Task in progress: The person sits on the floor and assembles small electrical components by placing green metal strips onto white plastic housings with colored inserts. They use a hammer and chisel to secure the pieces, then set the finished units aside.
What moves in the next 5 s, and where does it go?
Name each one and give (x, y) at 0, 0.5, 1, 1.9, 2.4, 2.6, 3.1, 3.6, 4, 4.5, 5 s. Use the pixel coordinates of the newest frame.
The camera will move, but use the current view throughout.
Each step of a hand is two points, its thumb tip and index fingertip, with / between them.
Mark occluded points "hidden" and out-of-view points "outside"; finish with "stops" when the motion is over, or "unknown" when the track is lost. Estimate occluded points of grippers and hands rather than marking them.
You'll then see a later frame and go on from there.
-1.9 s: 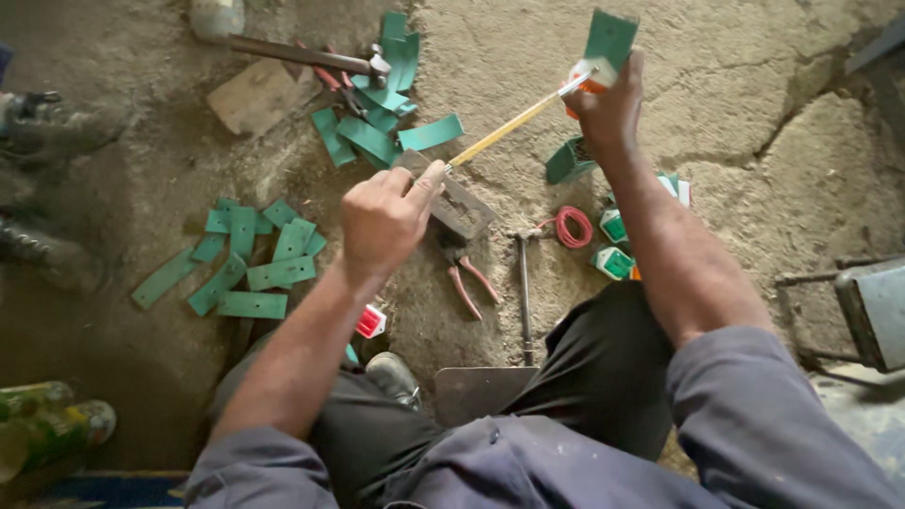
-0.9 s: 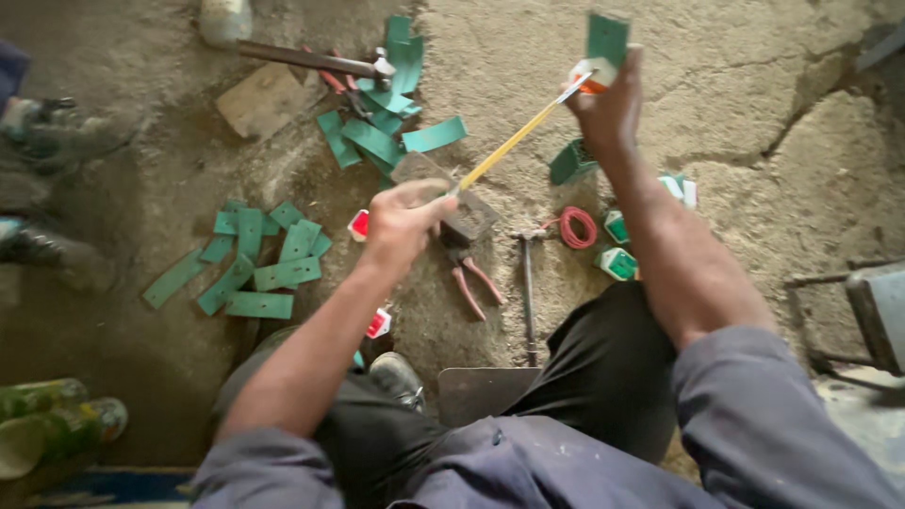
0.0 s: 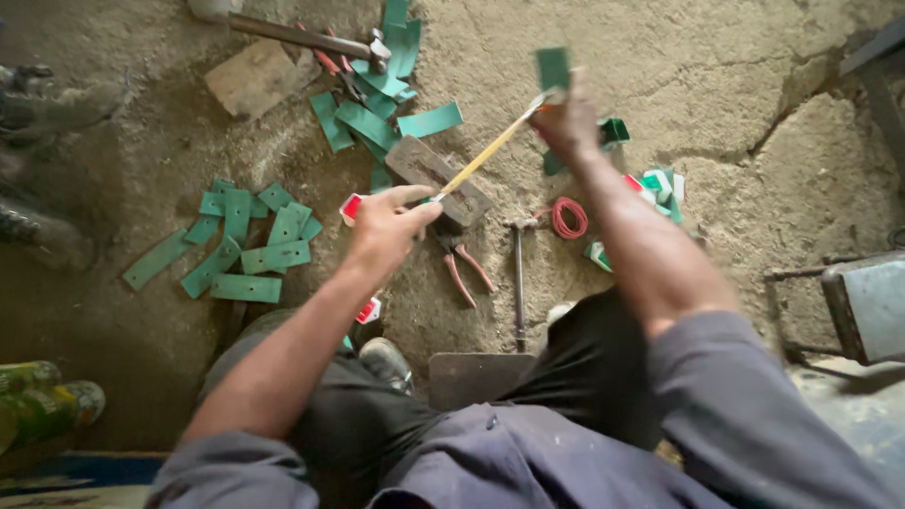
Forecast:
yellow-shafted screwdriver with green handle: (467, 173) (420, 232) (401, 200) (400, 204) (402, 219) (399, 221) (406, 239) (408, 237) (404, 226) (406, 233) (413, 240)
orange and white reflector on green strip: (552, 93) (470, 177) (461, 170) (458, 174) (464, 179) (459, 180) (459, 178) (459, 177) (462, 171) (459, 176) (456, 169)
left hand: (432, 207)/(430, 193) (390, 253)/(401, 249) (374, 244)/(376, 225) (386, 238)/(382, 226) (375, 240)/(380, 224) (381, 239)/(372, 217) (377, 244)/(379, 231) (392, 246)/(386, 236) (382, 236)/(374, 223) (382, 224)/(375, 216) (392, 252)/(385, 239)
right hand: (532, 110)/(576, 66) (466, 199)/(481, 175) (456, 191)/(476, 164) (455, 193)/(477, 169) (458, 195)/(479, 172) (457, 192)/(476, 172) (452, 186)/(475, 172) (452, 192)/(475, 169) (452, 190)/(476, 169) stops

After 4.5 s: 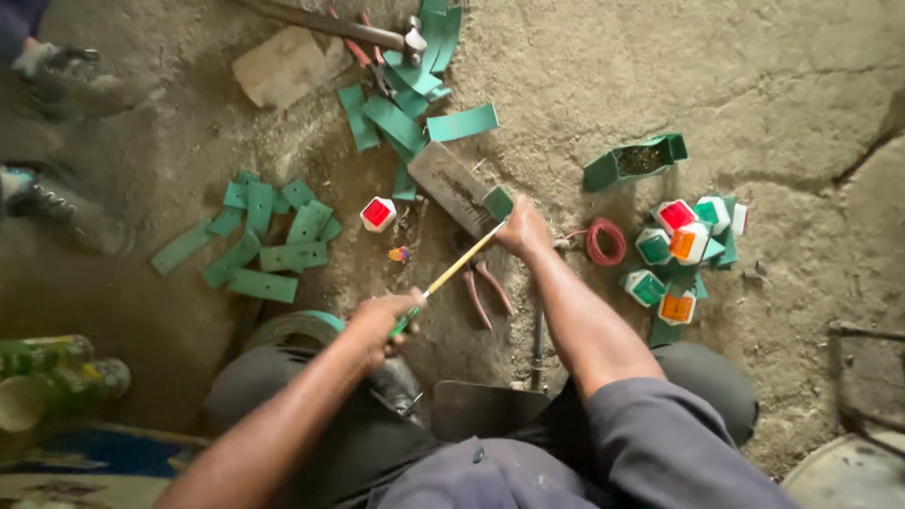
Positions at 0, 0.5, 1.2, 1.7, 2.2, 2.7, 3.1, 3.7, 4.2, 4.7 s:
yellow-shafted screwdriver with green handle: (441, 280) (448, 283) (435, 265) (440, 257) (435, 261) (430, 274) stops
left hand: (418, 269)/(412, 260) (425, 294)/(420, 279) (416, 291)/(420, 278) (420, 286)/(425, 268) (425, 289)/(424, 264) (410, 292)/(413, 278) (423, 288)/(416, 278) (417, 277)/(415, 263) (421, 285)/(414, 273) (424, 293)/(416, 272)

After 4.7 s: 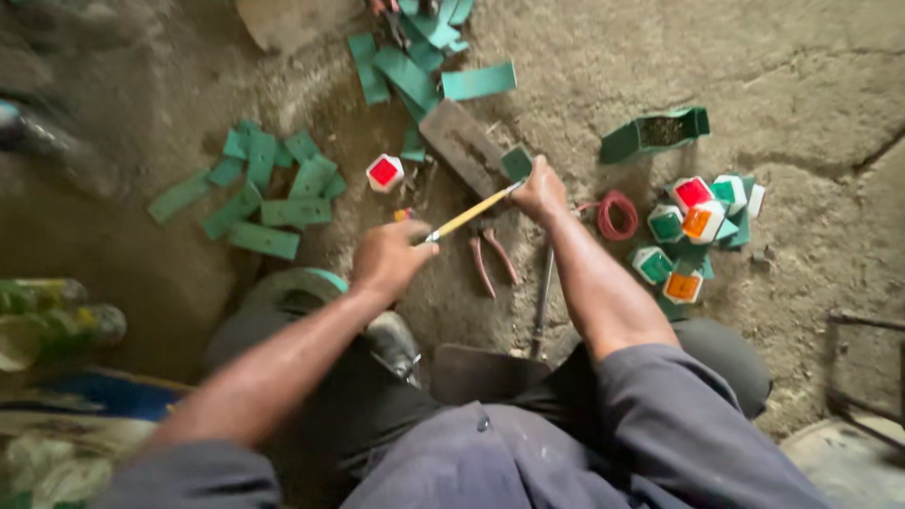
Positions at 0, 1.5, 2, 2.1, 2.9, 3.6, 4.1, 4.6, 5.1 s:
yellow-shafted screwdriver with green handle: (445, 229) (429, 173) (484, 103) (497, 95) (590, 111) (577, 82) (527, 122) (599, 98) (606, 187)
orange and white reflector on green strip: (518, 174) (528, 168) (552, 148) (541, 163) (533, 194) (560, 132) (540, 168) (563, 134) (444, 119)
left hand: (435, 251)/(428, 230) (409, 200)/(403, 166) (542, 195)/(514, 139) (567, 207)/(527, 140) (513, 215)/(526, 189) (558, 151)/(542, 131) (503, 154)/(496, 114) (505, 143)/(463, 94) (470, 132)/(432, 89)
right hand: (506, 192)/(534, 170) (518, 160)/(526, 139) (590, 127)/(531, 124) (583, 139)/(535, 135) (570, 113)/(541, 117) (544, 174)/(548, 123) (551, 184)/(513, 151) (542, 153)/(571, 120) (579, 232)/(575, 191)

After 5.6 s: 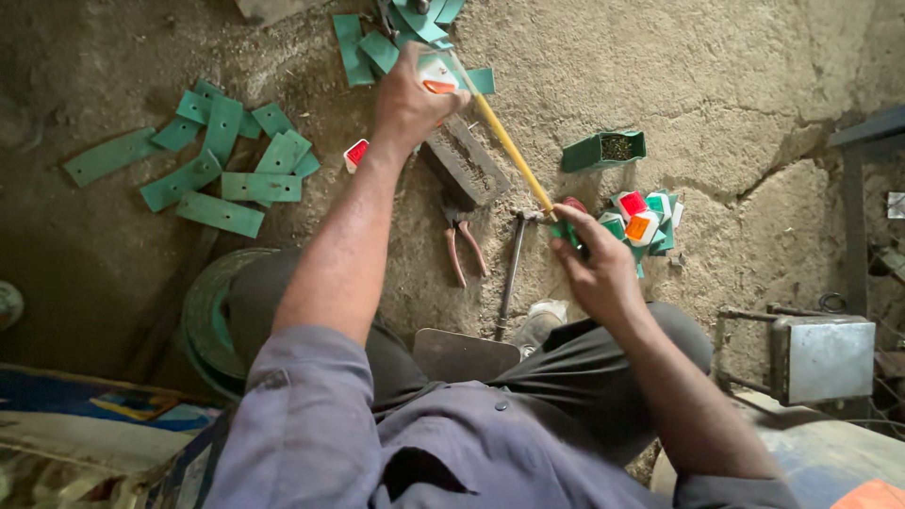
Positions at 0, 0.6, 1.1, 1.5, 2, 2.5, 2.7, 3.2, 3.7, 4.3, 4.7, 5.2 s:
yellow-shafted screwdriver with green handle: (529, 175) (529, 177) (534, 180) (543, 180) (513, 194) (511, 192) (524, 185) (503, 187) (496, 192) (492, 200) (497, 196) (493, 208)
orange and white reflector on green strip: (438, 76) (431, 67) (432, 70) (433, 79) (430, 78) (424, 77) (425, 77) (405, 83) (407, 87) (401, 92) (405, 88) (416, 113)
left hand: (461, 95)/(431, 58) (452, 84)/(425, 48) (447, 86)/(423, 51) (447, 97)/(421, 66) (439, 83)/(420, 58) (435, 79)/(419, 53) (429, 81)/(410, 44) (425, 90)/(403, 64) (427, 89)/(406, 64) (411, 84)/(401, 67) (416, 99)/(405, 73) (425, 112)/(414, 92)
right hand: (555, 245)/(556, 209) (564, 243)/(567, 208) (571, 240)/(571, 208) (577, 230)/(582, 200) (544, 247)/(546, 237) (542, 246)/(541, 239) (555, 240)/(565, 221) (544, 234)/(541, 209) (539, 233)/(549, 212) (532, 231)/(526, 206) (535, 236)/(524, 214) (531, 242)/(524, 218)

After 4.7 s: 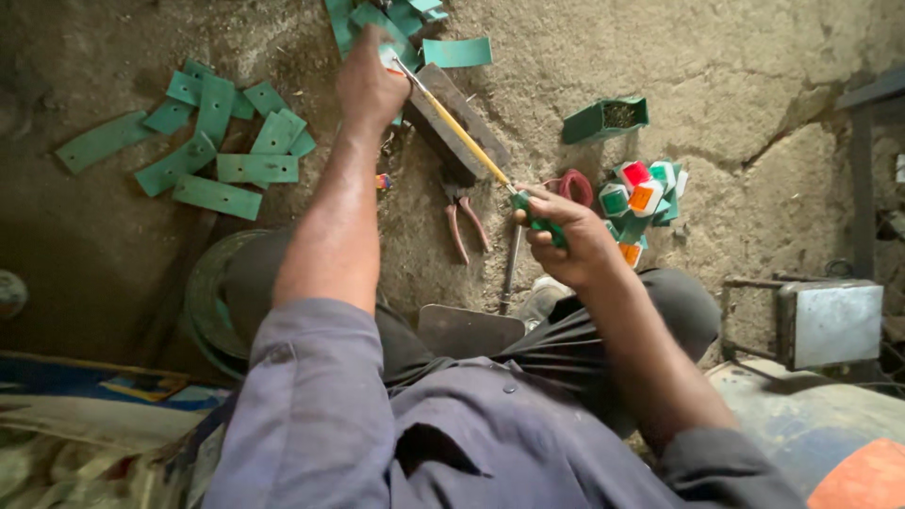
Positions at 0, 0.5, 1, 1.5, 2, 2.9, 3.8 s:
yellow-shafted screwdriver with green handle: (489, 164) (486, 176) (488, 177) (478, 187) (479, 187) (472, 189) (479, 163)
orange and white reflector on green strip: (389, 58) (402, 84) (402, 91) (396, 99) (398, 102) (386, 100) hidden
left hand: (400, 69)/(387, 42) (412, 82)/(398, 61) (415, 101)/(397, 75) (415, 114)/(395, 84) (415, 108)/(393, 87) (391, 98)/(379, 86) (405, 118)/(400, 120)
right hand: (530, 202)/(518, 181) (527, 209)/(519, 185) (525, 209)/(522, 184) (515, 217)/(512, 194) (514, 219)/(506, 197) (505, 218)/(491, 204) (511, 215)/(500, 198)

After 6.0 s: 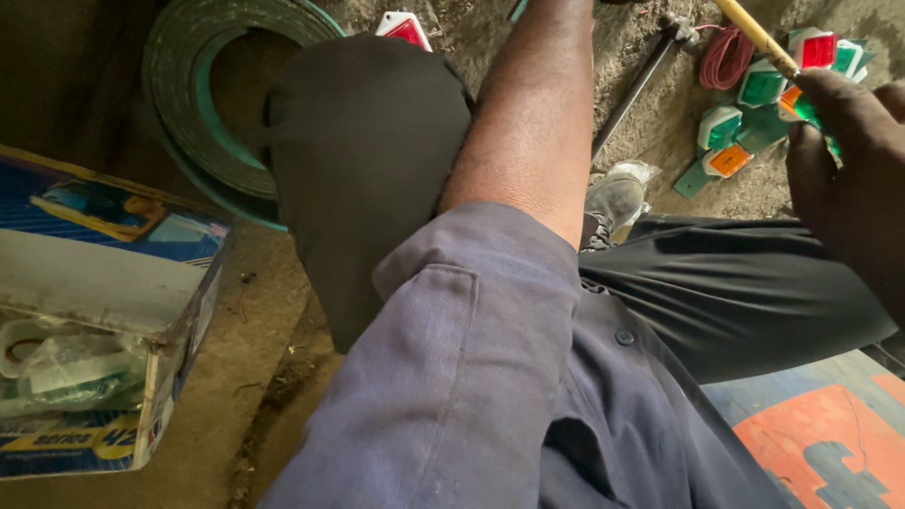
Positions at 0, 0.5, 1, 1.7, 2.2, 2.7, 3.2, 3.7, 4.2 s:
yellow-shafted screwdriver with green handle: (756, 35) (756, 32) (756, 49) (729, 64) (716, 87) (704, 97) (711, 90) (740, 81) (734, 64)
right hand: (812, 126)/(813, 94) (820, 124)/(818, 94) (805, 140)/(797, 92) (783, 164)/(762, 109) (751, 159)/(750, 114) (734, 162)/(732, 126) (728, 164)/(723, 126) (742, 155)/(747, 102) (739, 133)/(757, 90)

